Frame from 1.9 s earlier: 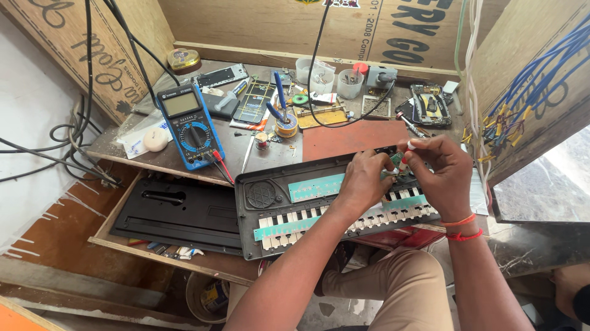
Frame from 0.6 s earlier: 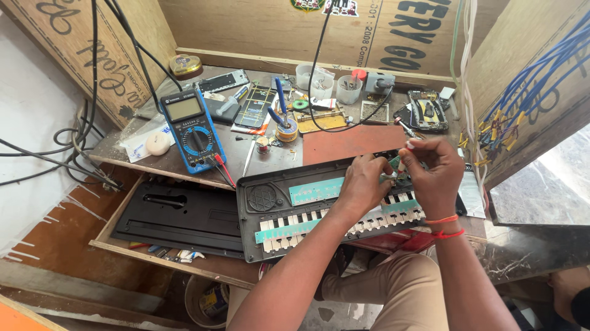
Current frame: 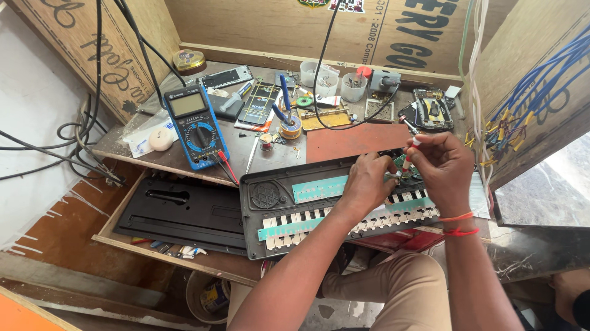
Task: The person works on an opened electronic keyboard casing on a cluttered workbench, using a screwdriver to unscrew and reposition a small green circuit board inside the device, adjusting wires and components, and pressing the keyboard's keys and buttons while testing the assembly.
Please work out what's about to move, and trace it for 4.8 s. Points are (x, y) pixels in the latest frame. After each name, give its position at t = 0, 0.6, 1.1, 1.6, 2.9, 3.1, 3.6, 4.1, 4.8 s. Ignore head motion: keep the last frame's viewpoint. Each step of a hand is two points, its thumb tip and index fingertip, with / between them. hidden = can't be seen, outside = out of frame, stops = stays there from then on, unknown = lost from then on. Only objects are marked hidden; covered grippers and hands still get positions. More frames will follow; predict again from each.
red and white screwdriver: (408, 159) (416, 160) (410, 162) (449, 172) (450, 172) (450, 178) stops
opened black electronic keyboard: (350, 203) (350, 203) (350, 203) (350, 203) (359, 196) (358, 193) (364, 184) stops
left hand: (394, 184)/(391, 172) (393, 184)/(390, 171) (393, 184)/(390, 171) (393, 170)/(391, 164) (260, 245)/(251, 224) (257, 235)/(250, 214) (257, 212)/(253, 196) (246, 234)/(242, 232) (252, 238)/(243, 236)
right hand: (410, 150)/(417, 140) (421, 154)/(430, 146) (415, 154)/(426, 146) (462, 164)/(486, 167) (459, 172)/(475, 168) (460, 176)/(477, 171) (455, 172)/(469, 168) (460, 167)/(464, 167) (458, 177)/(474, 174)

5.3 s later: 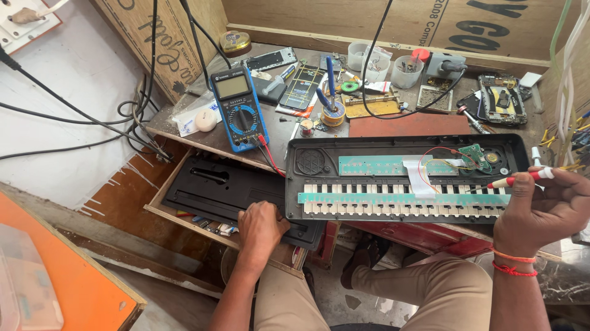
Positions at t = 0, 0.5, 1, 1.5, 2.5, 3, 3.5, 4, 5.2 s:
left hand: (286, 222)/(277, 219) (284, 221)/(278, 217) (286, 222)/(278, 218) (279, 218)/(273, 218) (258, 198)/(256, 199) (354, 166)/(351, 144) (361, 169)/(366, 144) (365, 172)/(366, 150) (366, 169)/(368, 164)
right hand: (523, 184)/(548, 179) (521, 179)/(549, 177) (520, 180)/(547, 177) (521, 179)/(545, 177) (521, 181)/(547, 177) (518, 173)/(548, 175) stops

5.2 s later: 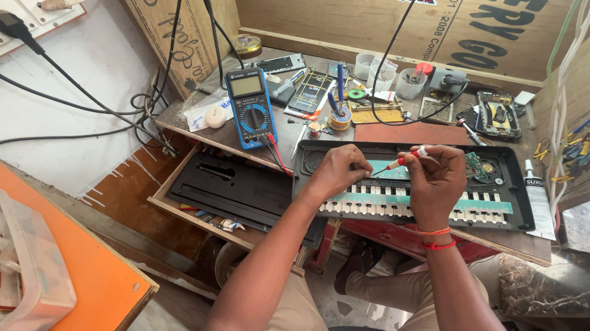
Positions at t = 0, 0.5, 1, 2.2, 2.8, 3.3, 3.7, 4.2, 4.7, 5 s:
red and white screwdriver: hidden hidden (389, 158) (374, 156) stops

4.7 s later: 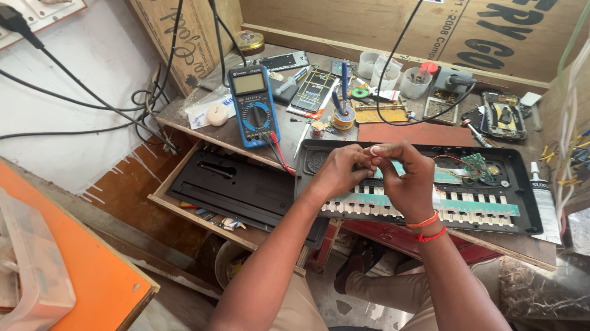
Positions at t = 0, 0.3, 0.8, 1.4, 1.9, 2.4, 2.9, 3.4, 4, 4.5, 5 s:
red and white screwdriver: (374, 159) (378, 158) (368, 159) (380, 158) (382, 160) (380, 158) (435, 163) (467, 186) stops
left hand: (369, 174)/(372, 166) (372, 174)/(373, 164) (371, 174)/(369, 165) (373, 174)/(377, 168) (372, 175)/(377, 169) (372, 174)/(377, 168) (370, 171)/(376, 168) (310, 172)/(309, 168) (289, 220)/(282, 218) (286, 224)/(280, 217) (279, 216)/(274, 215)
right hand: (376, 158)/(378, 154) (370, 157)/(382, 152) (371, 159)/(370, 154) (380, 158)/(386, 153) (381, 158)/(394, 155) (377, 155)/(390, 154) (435, 161)/(465, 159) (470, 187)/(504, 190) stops

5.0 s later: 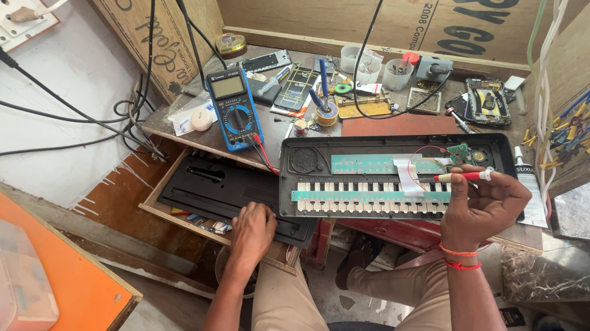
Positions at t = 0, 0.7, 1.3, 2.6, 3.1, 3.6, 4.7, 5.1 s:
red and white screwdriver: (457, 177) (488, 179) (483, 184) (476, 185) (477, 185) (477, 185) (475, 183) (454, 168)
left hand: (272, 216)/(268, 215) (262, 191)/(263, 182) (403, 166)/(405, 157) (406, 171)/(410, 167) (407, 171)/(410, 167) (405, 172)/(410, 169) (405, 173)/(401, 166) (406, 172)/(403, 167)
right hand: (456, 176)/(491, 180) (486, 181)/(528, 187) (481, 179)/(517, 190) (475, 181)/(511, 190) (475, 181)/(510, 190) (475, 182)/(511, 190) (477, 179)/(512, 188) (451, 169)/(485, 170)

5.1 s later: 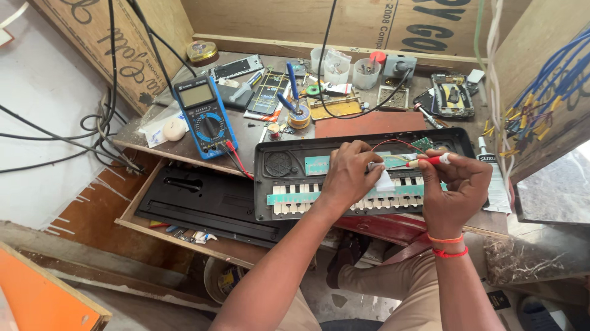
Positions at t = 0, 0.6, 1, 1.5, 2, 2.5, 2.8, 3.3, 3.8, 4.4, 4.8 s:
red and white screwdriver: (424, 162) (423, 162) (413, 160) (404, 155) (397, 153) (399, 153) stops
right hand: (422, 163)/(453, 162) (422, 162)/(451, 161) (410, 159)/(433, 154) (402, 152)/(416, 144) (397, 148)/(406, 143) (394, 141)/(410, 139) (399, 141)/(409, 139) (405, 141)/(416, 136) (410, 139)/(418, 135) (394, 139)/(406, 128) (404, 143)/(408, 130)

